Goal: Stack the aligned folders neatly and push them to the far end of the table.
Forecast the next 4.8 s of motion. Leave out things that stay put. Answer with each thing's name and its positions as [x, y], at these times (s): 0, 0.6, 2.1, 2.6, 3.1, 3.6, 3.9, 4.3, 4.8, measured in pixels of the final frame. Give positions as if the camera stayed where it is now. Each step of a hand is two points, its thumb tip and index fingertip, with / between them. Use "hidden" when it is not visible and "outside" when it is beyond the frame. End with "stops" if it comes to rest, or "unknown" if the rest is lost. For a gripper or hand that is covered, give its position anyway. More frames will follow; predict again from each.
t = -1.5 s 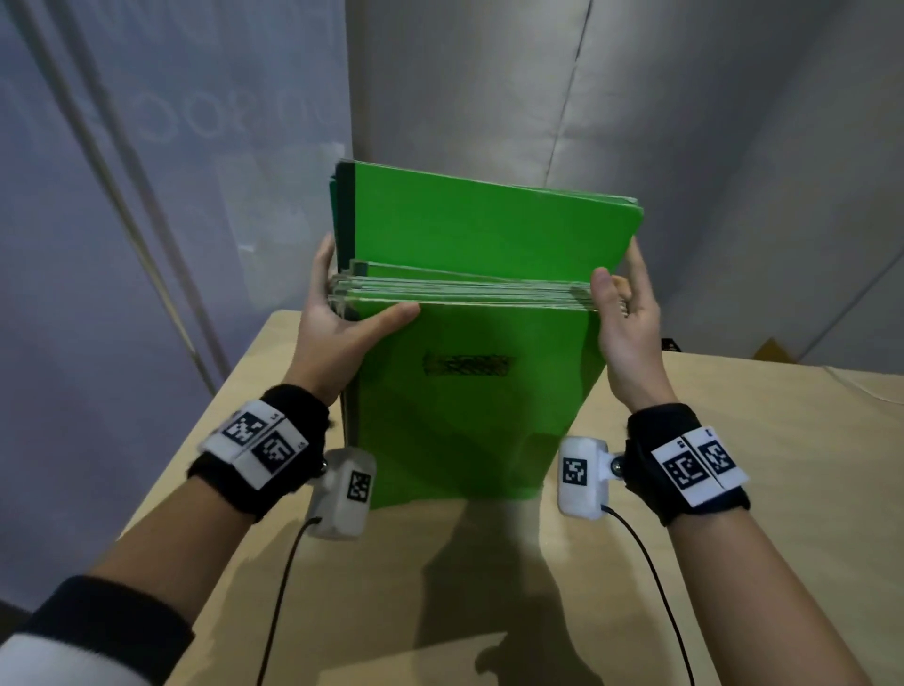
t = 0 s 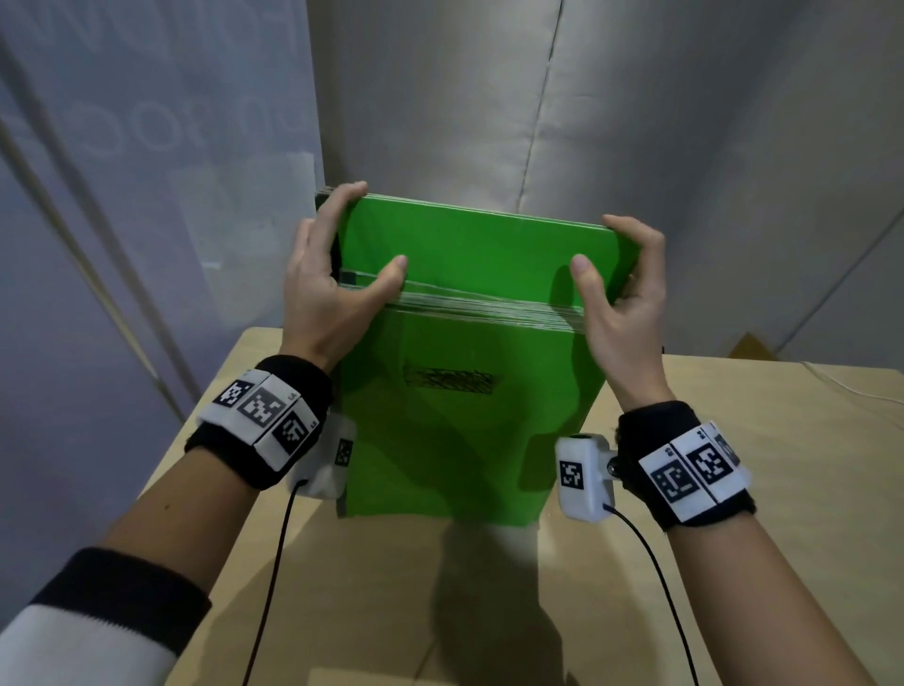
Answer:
stack of green folders: [466, 371] [463, 364] [476, 358] [482, 358] [482, 350] [479, 347] stops
left hand: [398, 256]/[358, 183] [392, 416]/[375, 349] [328, 282]/[407, 300] [389, 378]/[382, 352] [408, 424]/[390, 370] [407, 429]/[392, 376] [410, 421]/[394, 374] [414, 433]/[392, 382] [414, 426]/[395, 386]
right hand: [576, 260]/[605, 221] [514, 434]/[542, 378] [535, 403]/[561, 358] [529, 414]/[546, 381] [521, 431]/[539, 401] [512, 444]/[542, 397] [511, 444]/[532, 406] stops

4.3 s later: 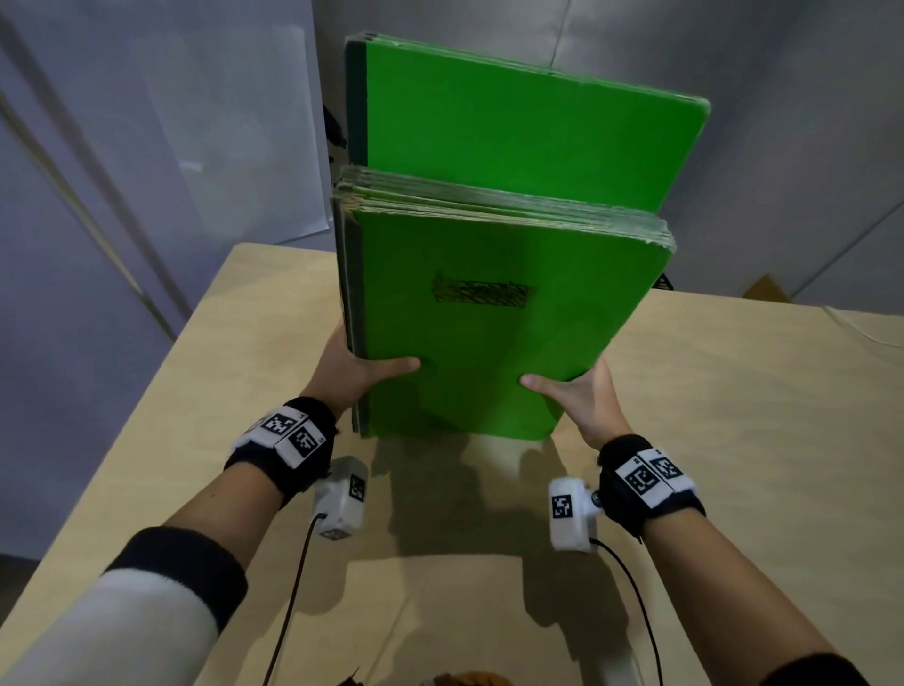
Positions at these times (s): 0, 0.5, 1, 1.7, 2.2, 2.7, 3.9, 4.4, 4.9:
stack of green folders: [494, 265] [496, 265] [580, 354] [760, 408] [775, 394] [776, 388] [794, 391] stops
left hand: [420, 360]/[397, 305] [420, 353]/[401, 310] [533, 371]/[494, 375] [721, 394]/[665, 416] [751, 379]/[705, 400] [742, 377]/[702, 396] [803, 453]/[771, 450] [781, 485]/[768, 475] [753, 474]/[732, 459]
right hand: [517, 376]/[547, 338] [518, 380]/[546, 345] [626, 407]/[635, 389] [820, 424]/[837, 431] [826, 411]/[848, 424] [823, 405]/[847, 415] [895, 466]/[875, 465] [876, 502]/[873, 467] [875, 500]/[877, 473]

